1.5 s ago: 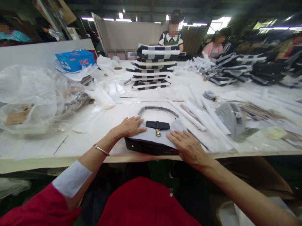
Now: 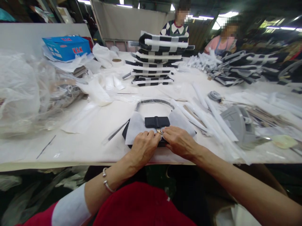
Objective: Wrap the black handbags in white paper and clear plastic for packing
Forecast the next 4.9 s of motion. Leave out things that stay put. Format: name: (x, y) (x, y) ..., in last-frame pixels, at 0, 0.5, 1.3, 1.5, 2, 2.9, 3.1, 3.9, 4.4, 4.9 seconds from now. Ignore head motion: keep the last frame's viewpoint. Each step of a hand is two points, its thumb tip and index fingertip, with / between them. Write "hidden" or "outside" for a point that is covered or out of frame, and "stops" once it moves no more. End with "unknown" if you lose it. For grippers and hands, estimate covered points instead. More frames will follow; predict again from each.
long white paper-wrapped strip: (222, 119) (222, 119) (222, 119) (222, 119) (209, 110) (183, 194) (161, 183) (163, 168) (159, 151) (159, 155)
left hand: (155, 139)/(156, 138) (156, 151)/(164, 139) (159, 156)/(165, 140) (159, 153)/(166, 140) (158, 152)/(165, 140) (153, 144)/(162, 133) (156, 144)/(164, 133) (151, 144)/(164, 138) (151, 145)/(161, 137) (157, 147)/(162, 137)
right hand: (165, 141)/(163, 139) (164, 145)/(160, 135) (168, 128)/(169, 119) (170, 127)/(168, 119) (205, 113)/(208, 109) (184, 167)/(181, 171) (164, 159)/(163, 163) (167, 144)/(164, 143) (177, 144)/(166, 137) (174, 146)/(165, 136)

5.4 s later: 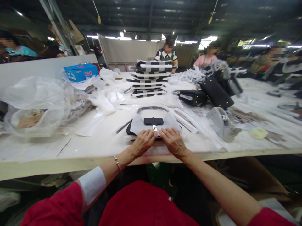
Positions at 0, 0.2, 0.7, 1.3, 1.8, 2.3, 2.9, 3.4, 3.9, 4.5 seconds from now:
long white paper-wrapped strip: (154, 137) (154, 138) (154, 129) (151, 130) hidden hidden hidden hidden hidden hidden
white rectangular foam sheet: hidden hidden hidden hidden hidden hidden hidden (161, 101) (161, 94) (154, 132)
left hand: (152, 138)/(157, 133) (152, 138)/(157, 132) (152, 129)/(158, 124) (152, 129)/(156, 124) (154, 143)/(157, 136) (159, 146)/(158, 136) (155, 141)/(158, 138) unknown
right hand: (164, 138)/(158, 132) (165, 137)/(158, 132) (164, 133)/(161, 122) (162, 130)/(158, 126) (161, 143)/(157, 135) (160, 145)/(157, 133) (161, 100)/(160, 101) (164, 105)/(163, 102) (169, 93)/(165, 93) (158, 128)/(157, 127)

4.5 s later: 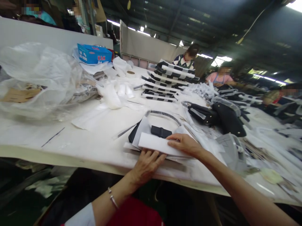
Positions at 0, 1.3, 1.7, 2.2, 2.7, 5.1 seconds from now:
left hand: (160, 162)/(167, 154) (163, 148)/(163, 138) (160, 148)/(162, 139) (156, 157)/(164, 148) (156, 153)/(164, 147) unknown
right hand: (170, 143)/(167, 141) (163, 149)/(157, 141) (170, 153)/(165, 145) (171, 155)/(164, 148) (167, 165)/(166, 148) outside

